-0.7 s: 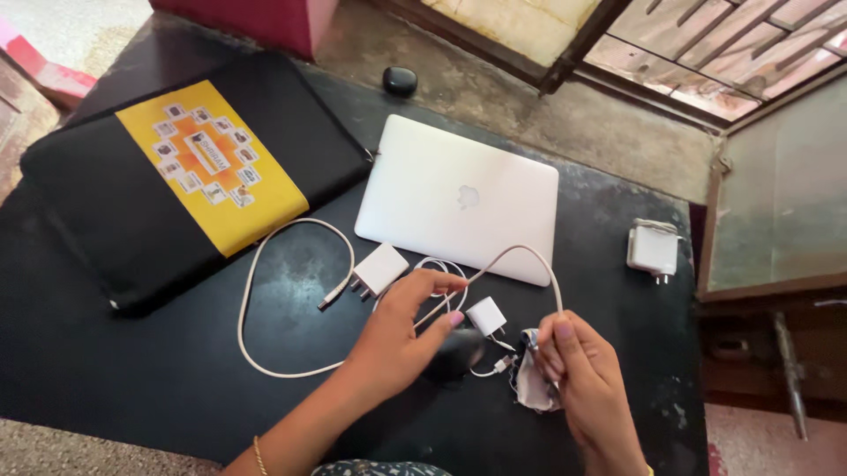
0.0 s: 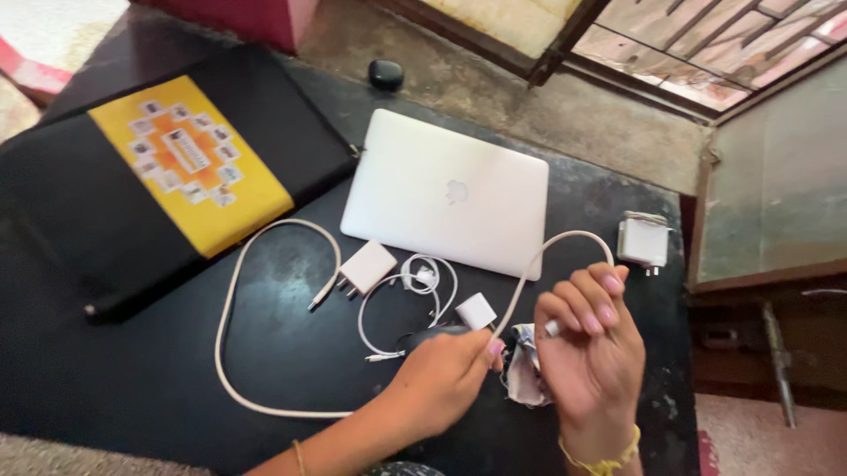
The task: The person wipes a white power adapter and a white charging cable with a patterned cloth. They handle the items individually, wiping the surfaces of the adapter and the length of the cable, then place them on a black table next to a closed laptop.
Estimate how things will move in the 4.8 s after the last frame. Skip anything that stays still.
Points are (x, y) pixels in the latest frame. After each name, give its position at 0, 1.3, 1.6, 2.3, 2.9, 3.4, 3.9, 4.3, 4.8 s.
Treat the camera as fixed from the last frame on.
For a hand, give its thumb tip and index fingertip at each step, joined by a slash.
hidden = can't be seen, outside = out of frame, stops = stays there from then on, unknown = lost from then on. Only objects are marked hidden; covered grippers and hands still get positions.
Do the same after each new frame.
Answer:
thick white USB cable: (324, 415) (273, 352) (396, 292) (513, 282) (507, 300) (504, 319) (595, 283) (528, 307) (477, 319)
left hand: (498, 344)/(490, 362) (461, 328)/(436, 327) (445, 306)/(431, 302) (455, 333)/(470, 314) (482, 313)/(464, 304) (474, 315)/(487, 309) (492, 357)/(505, 334) (494, 361)/(474, 356) (460, 310)/(451, 308)
right hand: (626, 270)/(619, 293) (487, 319)/(470, 348) (475, 317)/(477, 348) (623, 271)/(600, 282) (497, 322)/(485, 336) (548, 336)/(541, 373) (641, 311)/(611, 316) (512, 326)/(499, 332) (506, 323)/(490, 354)

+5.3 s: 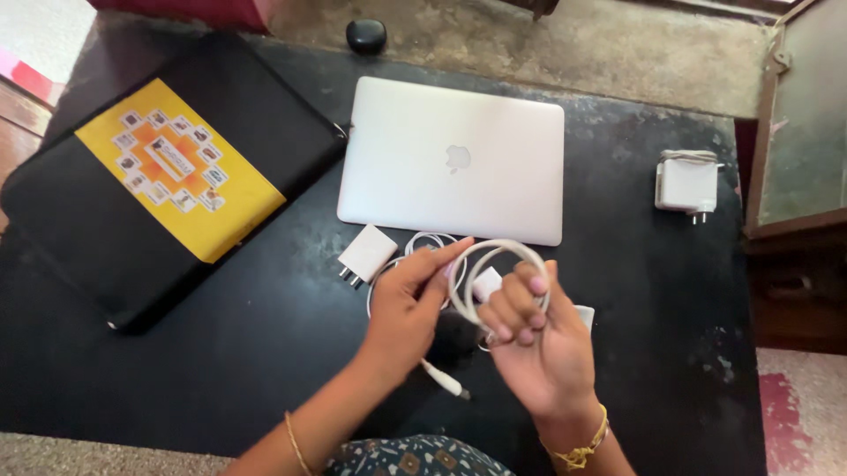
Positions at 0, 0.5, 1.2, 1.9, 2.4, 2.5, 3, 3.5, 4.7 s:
thick white USB cable: (500, 247) (559, 250) (504, 281) (478, 298) (453, 323) (450, 327) (465, 325) (479, 343) (452, 329)
left hand: (453, 274)/(468, 249) (493, 333)/(497, 295) (460, 319)/(462, 296) (461, 311)/(481, 302) (436, 314)/(472, 311) (432, 314)/(469, 313) (417, 307)/(448, 322) (446, 341)/(470, 347) (448, 330)/(451, 319)
right hand: (554, 261)/(541, 293) (588, 272)/(547, 276) (485, 314)/(486, 310) (482, 315)/(462, 298) (456, 349)/(446, 319) (451, 358)/(447, 328) (500, 353)/(517, 299) (515, 327)/(477, 293) (468, 319)/(465, 309)

